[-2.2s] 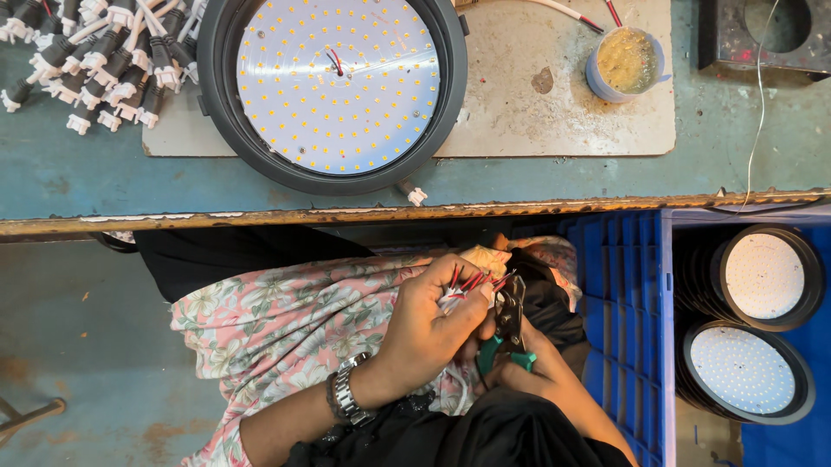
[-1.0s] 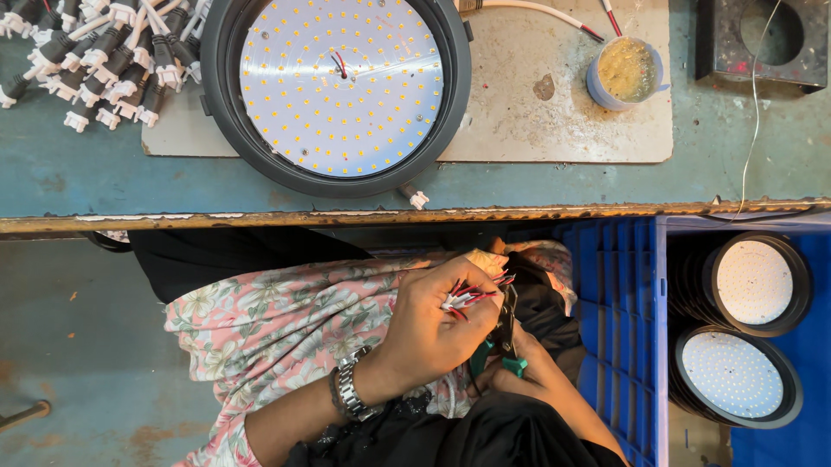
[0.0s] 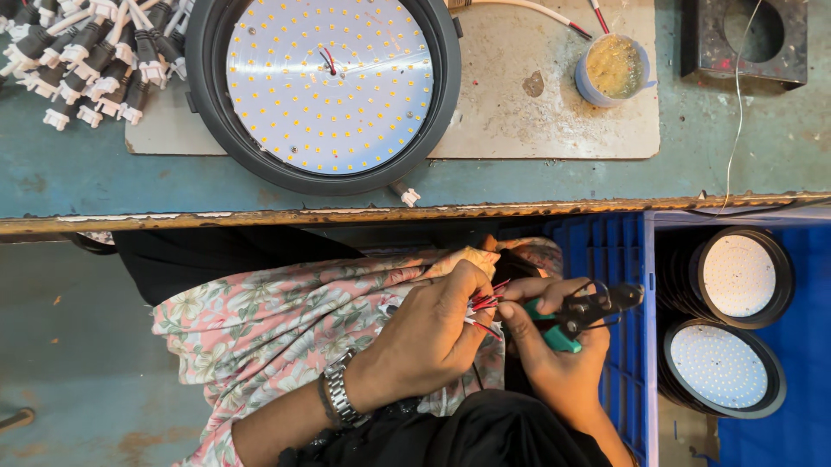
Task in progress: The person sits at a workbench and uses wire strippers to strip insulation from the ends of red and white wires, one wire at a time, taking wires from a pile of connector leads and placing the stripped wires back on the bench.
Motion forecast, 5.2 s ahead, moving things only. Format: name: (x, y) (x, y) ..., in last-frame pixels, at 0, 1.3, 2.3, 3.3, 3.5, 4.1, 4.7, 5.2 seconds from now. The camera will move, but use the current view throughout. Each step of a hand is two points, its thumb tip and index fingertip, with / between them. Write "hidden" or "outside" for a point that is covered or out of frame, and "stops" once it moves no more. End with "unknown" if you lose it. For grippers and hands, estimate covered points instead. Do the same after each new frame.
green-handled wire stripper: (575, 314) (572, 308) (586, 321) (484, 318) stops
bunch of white connector leads with red tips: (473, 311) (466, 301) (442, 289) (442, 293) (432, 289) (435, 282) stops
left hand: (485, 315)/(481, 290) (490, 302)/(482, 299) (468, 280)/(460, 281) (467, 286)/(467, 268) (462, 285)/(462, 268) (469, 282)/(466, 272) (470, 282)/(469, 281) (471, 277)/(479, 287)
right hand: (504, 306)/(543, 300) (507, 297)/(546, 291) (535, 349)/(560, 308) (484, 362)/(465, 284) (484, 359)/(468, 282) (484, 348)/(461, 271) (481, 340)/(457, 303) (477, 363)/(458, 326)

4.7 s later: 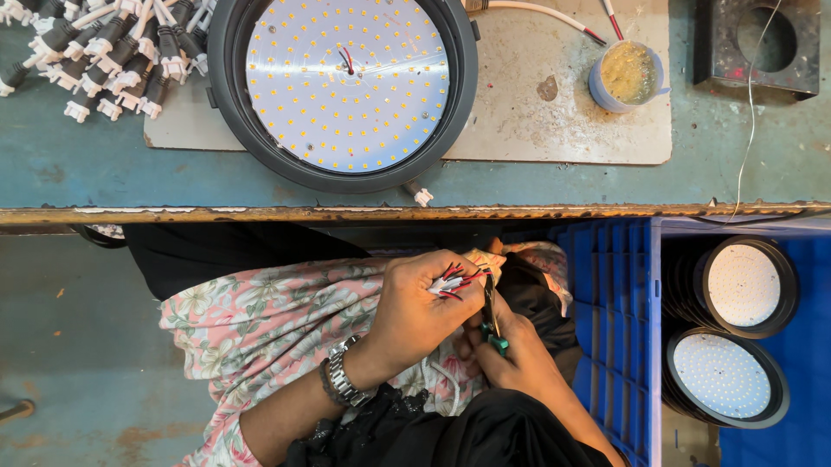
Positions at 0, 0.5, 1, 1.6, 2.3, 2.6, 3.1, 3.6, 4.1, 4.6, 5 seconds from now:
green-handled wire stripper: (491, 320) (492, 327) (491, 327) (489, 321) (492, 323) (492, 323) (487, 320) (521, 246) (465, 180) (454, 197) (371, 147)
bunch of white connector leads with red tips: (445, 285) (444, 280) (452, 287) (453, 299) (454, 305) (454, 303) (447, 291) (355, 204) outside outside outside
left hand: (479, 286)/(478, 286) (481, 281)/(488, 291) (474, 276)/(481, 265) (477, 292)/(477, 271) (481, 295)/(477, 279) (484, 294)/(478, 278) (480, 276)/(480, 266) (381, 157)/(410, 181) outside outside unknown
right hand: (486, 345)/(463, 307) (482, 368)/(464, 330) (490, 369)/(464, 321) (482, 364)/(464, 299) (482, 348)/(467, 278) (480, 341)/(470, 278) (482, 346)/(461, 284) (505, 285)/(482, 257) (474, 184)/(438, 188) (454, 253)/(427, 207) (347, 196)/(341, 159)

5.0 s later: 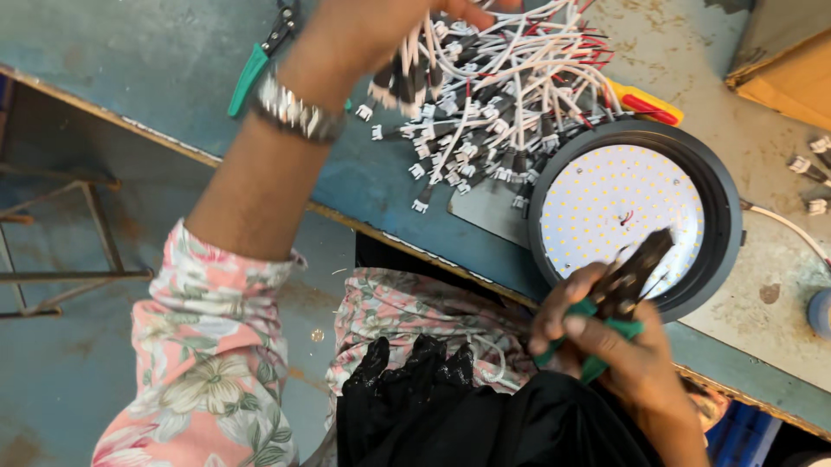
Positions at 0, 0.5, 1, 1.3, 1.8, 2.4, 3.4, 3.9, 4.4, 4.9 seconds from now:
green-handled wire stripper: (610, 305) (570, 173) (577, 131) (602, 79) (533, 74) outside hidden hidden hidden (728, 389)
bunch of white connector leads with red tips: (463, 81) (465, 204) (482, 159) (417, 139) (429, 159) (378, 155) (585, 347) (663, 335) (650, 328) (637, 317)
right hand: (572, 330)/(575, 296) (506, 192)/(516, 148) (519, 147)/(533, 122) (550, 99)/(565, 78) (488, 116)/(489, 89) (573, 25)/outside unknown

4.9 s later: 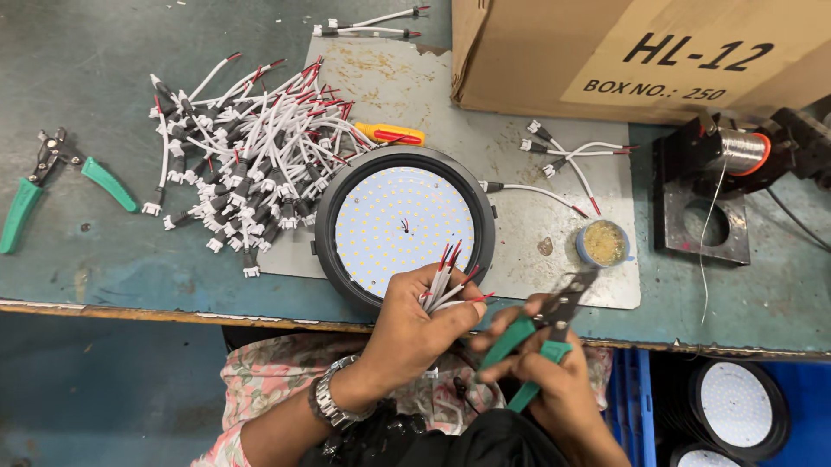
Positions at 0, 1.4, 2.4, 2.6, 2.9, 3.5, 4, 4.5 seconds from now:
green-handled wire stripper: (548, 327) (502, 348) (498, 359) (495, 354) (491, 356) (496, 356) (494, 358) (490, 364)
bunch of white connector leads with red tips: (441, 293) (453, 297) (447, 307) (449, 306) (455, 317) (456, 319) (454, 317) (446, 317)
left hand: (474, 308)/(475, 306) (493, 308)/(488, 315) (483, 314)/(486, 306) (486, 318)/(488, 309) (490, 320)/(484, 318) (489, 324)/(481, 318) (485, 323)/(475, 327) (485, 327)/(490, 327)
right hand: (520, 368)/(521, 306) (496, 384)/(486, 297) (483, 399)/(472, 357) (488, 399)/(472, 334) (487, 399)/(478, 321) (493, 389)/(480, 309) (488, 381)/(478, 308) (482, 404)/(465, 358)

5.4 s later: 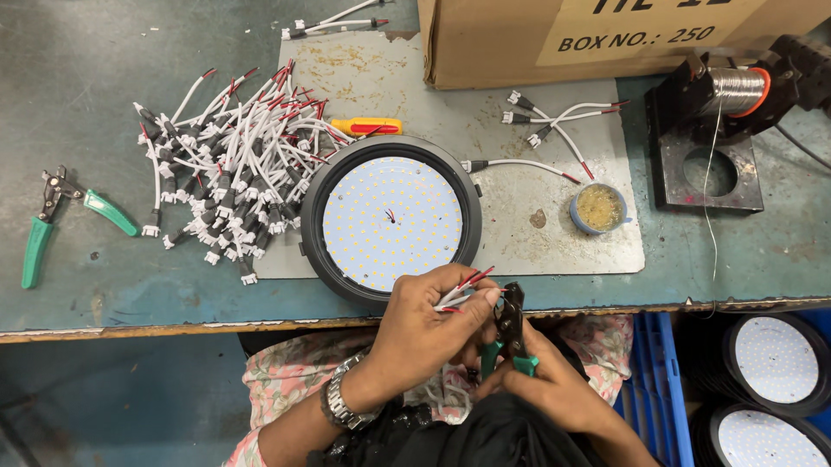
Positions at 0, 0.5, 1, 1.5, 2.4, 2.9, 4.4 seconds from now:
right hand: (504, 379)/(484, 328) (505, 380)/(481, 313) (508, 378)/(486, 326) (506, 381)/(485, 316) (502, 363)/(489, 285) (503, 369)/(484, 287) (492, 386)/(480, 354)

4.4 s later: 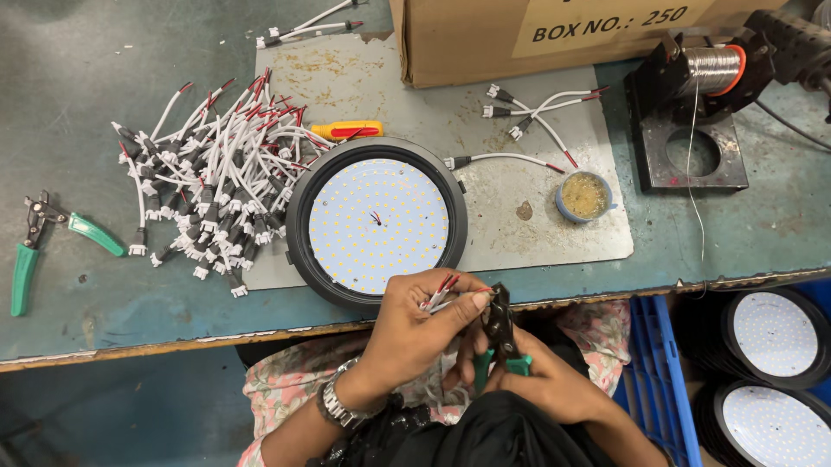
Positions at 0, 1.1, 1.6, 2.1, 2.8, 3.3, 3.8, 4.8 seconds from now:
green-handled wire stripper: (500, 340) (508, 335) (507, 332) (506, 335) (503, 304) (519, 299) (529, 300) (580, 326)
bunch of white connector leads with red tips: (436, 301) (456, 311) (455, 308) (456, 309) (352, 249) (163, 58) outside (445, 290)
left hand: (480, 299)/(491, 301) (484, 306)/(482, 290) (481, 303)/(481, 291) (484, 303)/(489, 295) (343, 211)/(358, 212) outside (331, 8)/(342, 10) (488, 295)/(478, 294)
right hand: (492, 380)/(478, 349) (511, 375)/(487, 295) (505, 359)/(479, 292) (503, 367)/(474, 313) (499, 341)/(476, 303) (516, 339)/(493, 298) (520, 337)/(501, 298) (531, 359)/(547, 313)

